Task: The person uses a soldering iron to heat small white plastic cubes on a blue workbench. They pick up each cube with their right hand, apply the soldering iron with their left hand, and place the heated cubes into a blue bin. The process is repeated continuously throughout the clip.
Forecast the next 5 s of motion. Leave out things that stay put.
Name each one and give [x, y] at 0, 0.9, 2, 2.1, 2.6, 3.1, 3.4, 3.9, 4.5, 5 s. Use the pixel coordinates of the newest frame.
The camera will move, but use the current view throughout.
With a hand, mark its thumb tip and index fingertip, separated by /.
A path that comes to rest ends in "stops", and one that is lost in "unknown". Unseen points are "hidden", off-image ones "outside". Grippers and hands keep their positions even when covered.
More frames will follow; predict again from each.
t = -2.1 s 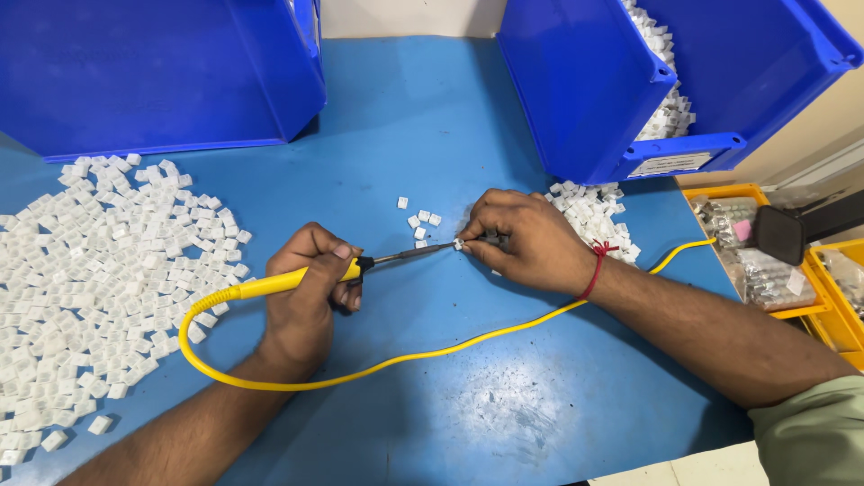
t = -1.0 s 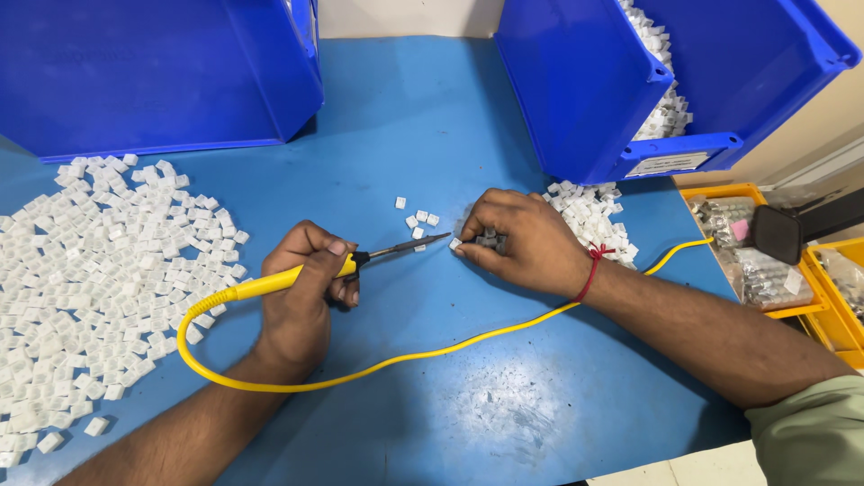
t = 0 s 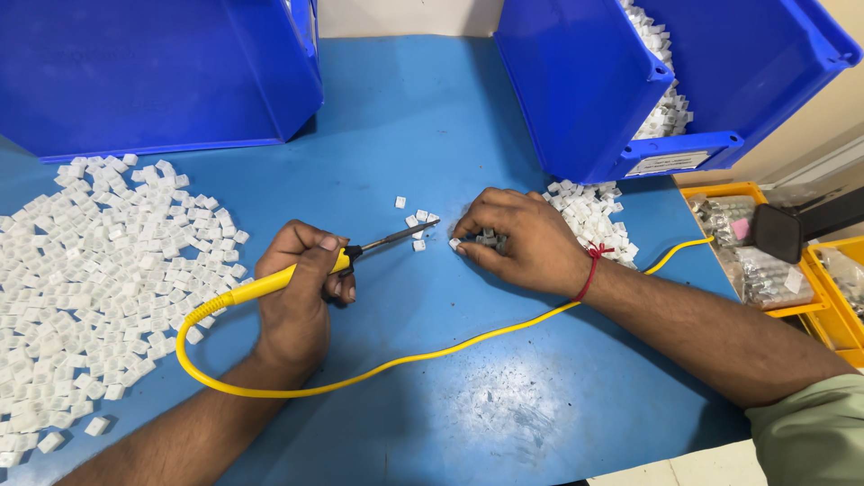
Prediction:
left hand: [329, 242]/[336, 254] [346, 252]/[351, 266] [332, 242]/[340, 255] [332, 243]/[340, 254] [336, 243]/[342, 257] stops
right hand: [462, 254]/[461, 241] [467, 246]/[464, 239] [483, 246]/[472, 229] [478, 244]/[467, 231] stops

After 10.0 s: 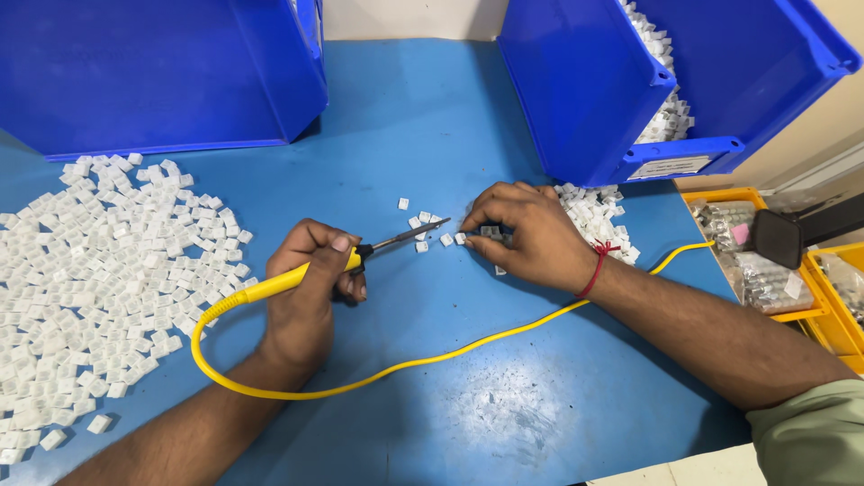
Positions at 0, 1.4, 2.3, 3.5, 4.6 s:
small white plastic cube: [460, 239] [438, 234] stops
small white plastic cube: hidden [483, 234] [460, 246] stops
right hand: [472, 247]/[472, 235] [493, 249]/[482, 226] [469, 250]/[464, 242] [467, 256]/[465, 247] [466, 250]/[468, 244]

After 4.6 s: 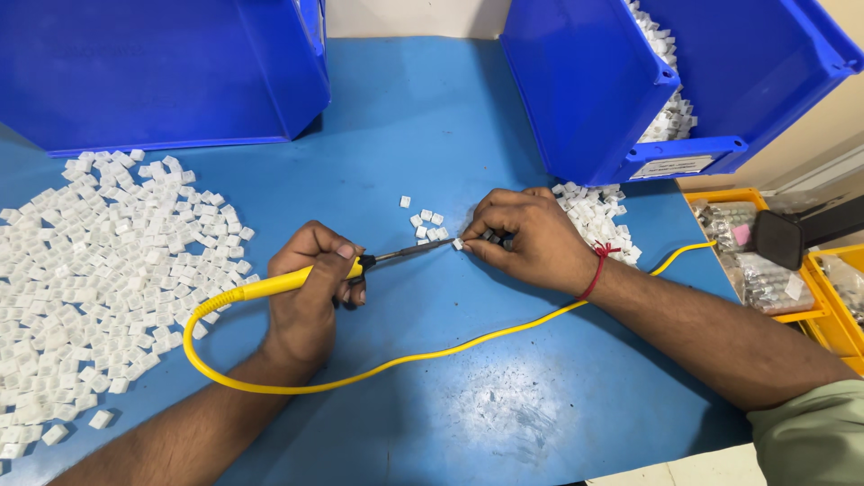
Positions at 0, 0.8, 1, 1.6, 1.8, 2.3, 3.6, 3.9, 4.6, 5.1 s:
small white plastic cube: [458, 244] [457, 242] [457, 243] [436, 245] stops

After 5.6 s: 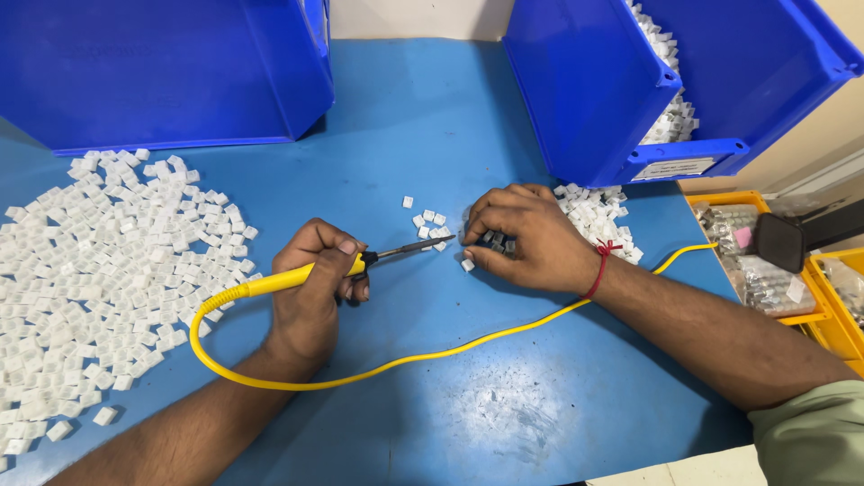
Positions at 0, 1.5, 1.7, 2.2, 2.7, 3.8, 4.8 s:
small white plastic cube: [467, 265] [464, 265] [463, 264] [462, 264] [460, 262] [439, 245] [439, 245]
right hand: [470, 258]/[472, 244] [466, 280]/[469, 268] [467, 278]/[470, 268] [467, 277]/[470, 267] [462, 276]/[468, 263] [468, 257]/[469, 251] [469, 254]/[474, 238]

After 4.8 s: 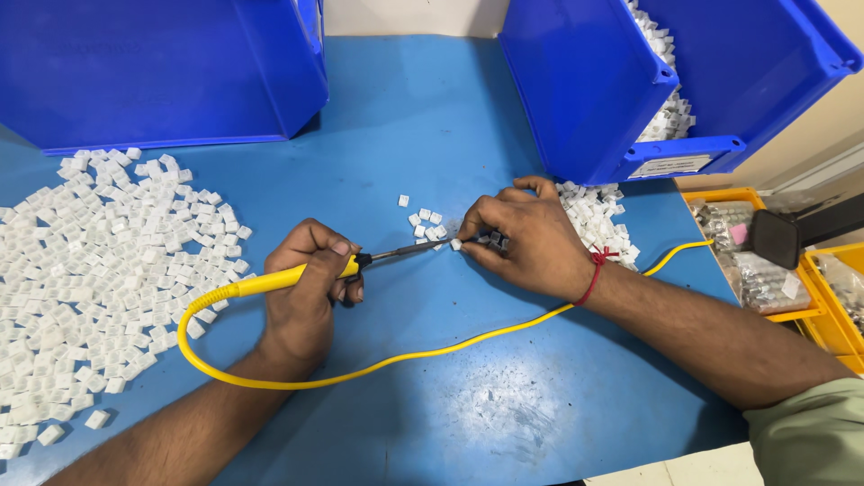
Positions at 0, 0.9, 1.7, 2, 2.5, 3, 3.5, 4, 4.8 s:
yellow soldering iron: [342, 267] [341, 269] [322, 253] [315, 234] [314, 237] [312, 230] [349, 255] [341, 247] [331, 247]
small white plastic cube: [456, 244] [456, 245] [439, 234] [436, 235] [434, 235] hidden hidden hidden hidden
small cluster of white plastic cubes: [423, 224] [423, 224] [423, 224] [423, 224] [420, 226] [347, 239] [322, 204] stops
small white plastic cube: hidden hidden hidden hidden hidden hidden [489, 240] [453, 229] [447, 222]
left hand: [339, 247]/[350, 259] [340, 251]/[349, 263] [316, 233]/[328, 238] [304, 219]/[316, 223] [321, 228]/[317, 217] [306, 229]/[301, 215] [337, 235]/[351, 238] [327, 230]/[343, 235] [324, 233]/[336, 238]
right hand: [466, 252]/[471, 236] [466, 254]/[472, 240] [463, 269]/[450, 243] [456, 271]/[457, 227] [418, 296]/[436, 188] [363, 299]/[370, 201] [488, 256]/[479, 235] [443, 246]/[443, 225] [458, 232]/[449, 220]

